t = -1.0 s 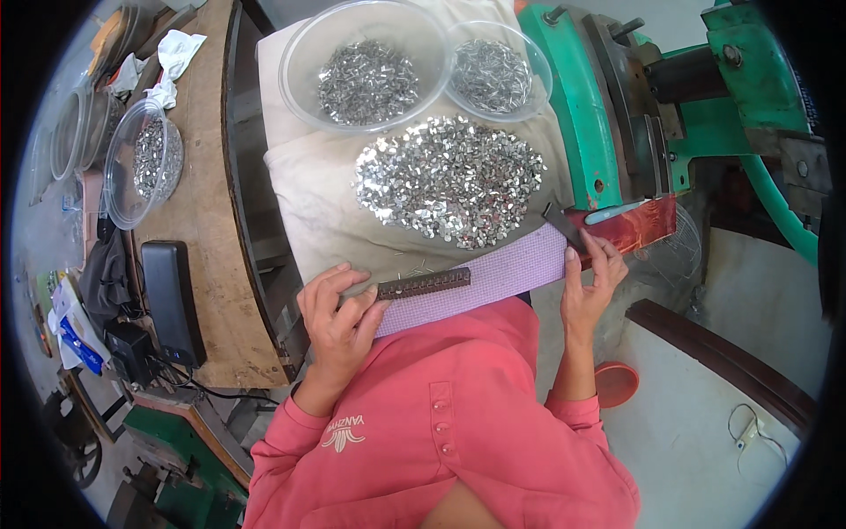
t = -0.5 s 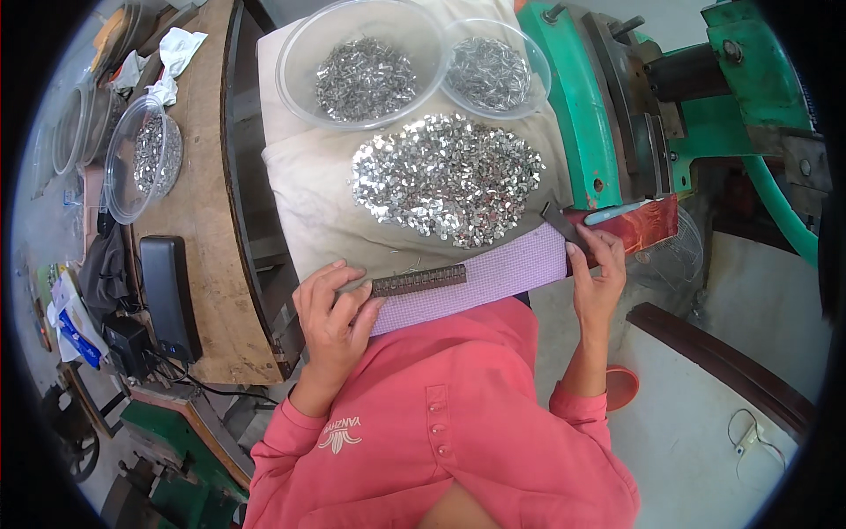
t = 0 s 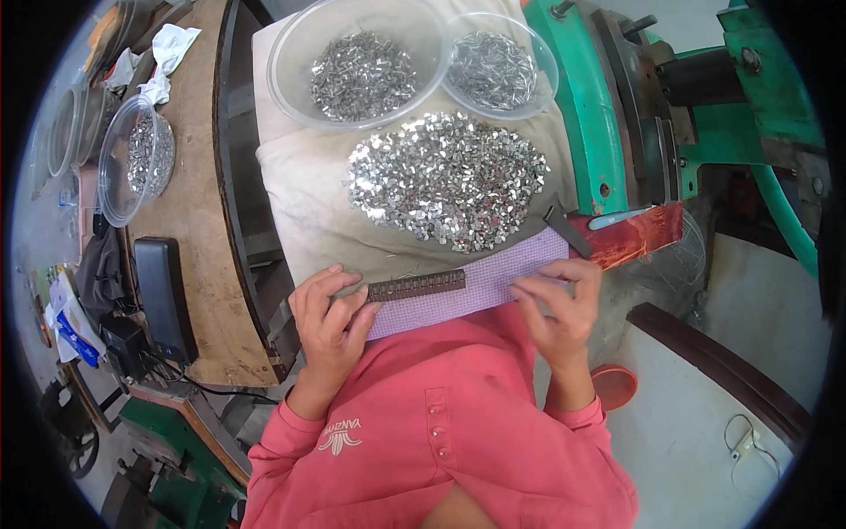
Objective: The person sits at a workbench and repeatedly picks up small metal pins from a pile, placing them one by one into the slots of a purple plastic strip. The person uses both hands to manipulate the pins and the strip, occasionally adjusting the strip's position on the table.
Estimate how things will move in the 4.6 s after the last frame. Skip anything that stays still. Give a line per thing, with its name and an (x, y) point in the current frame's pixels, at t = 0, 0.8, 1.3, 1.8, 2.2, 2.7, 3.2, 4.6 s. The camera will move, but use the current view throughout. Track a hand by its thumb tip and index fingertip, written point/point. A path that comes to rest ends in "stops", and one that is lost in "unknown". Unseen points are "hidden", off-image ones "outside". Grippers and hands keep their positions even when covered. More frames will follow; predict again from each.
right hand: (518, 288)/(523, 278) (463, 286)/(464, 268) (468, 286)/(471, 271) (479, 305)/(465, 293) (503, 288)/(503, 279) (509, 284)/(505, 276) (480, 295)/(486, 285) (475, 289)/(466, 280)

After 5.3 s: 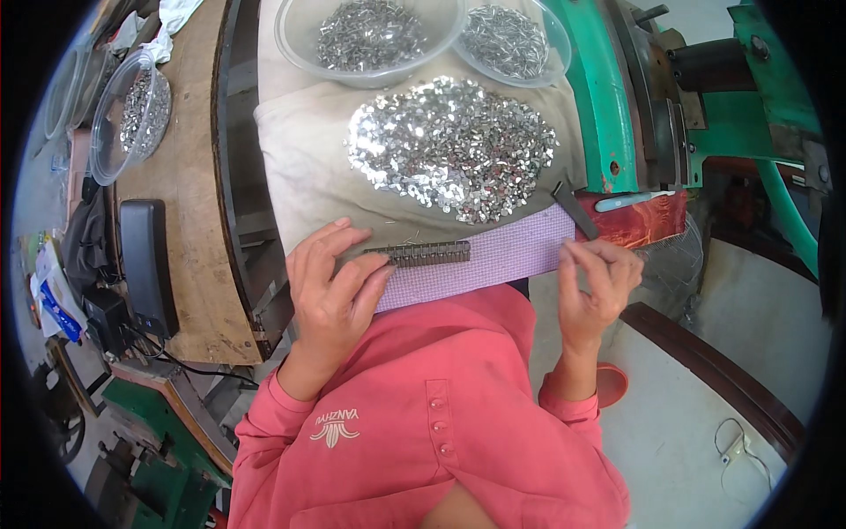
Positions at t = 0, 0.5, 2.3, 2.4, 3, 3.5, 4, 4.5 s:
dark slotted metal jig strip: (416, 254) (417, 253) (394, 247) (394, 247) (410, 266) hidden hidden hidden
flat dark metal bar with bent end: (575, 212) (576, 214) (400, 259) (400, 258) (413, 255) (413, 263) (416, 252) (542, 258)
left hand: (381, 274)/(375, 261) (383, 270)/(378, 262) (362, 256)/(346, 262) (362, 257)/(346, 263) (362, 273)/(354, 259) (349, 275)/(346, 256) (358, 261)/(352, 243) (450, 259)/(474, 234)
right hand: (561, 253)/(566, 240) (580, 239)/(596, 218) (445, 268)/(438, 242) (445, 269)/(439, 242) (458, 267)/(466, 241) (449, 278)/(458, 253) (449, 268)/(462, 245) (568, 271)/(593, 255)

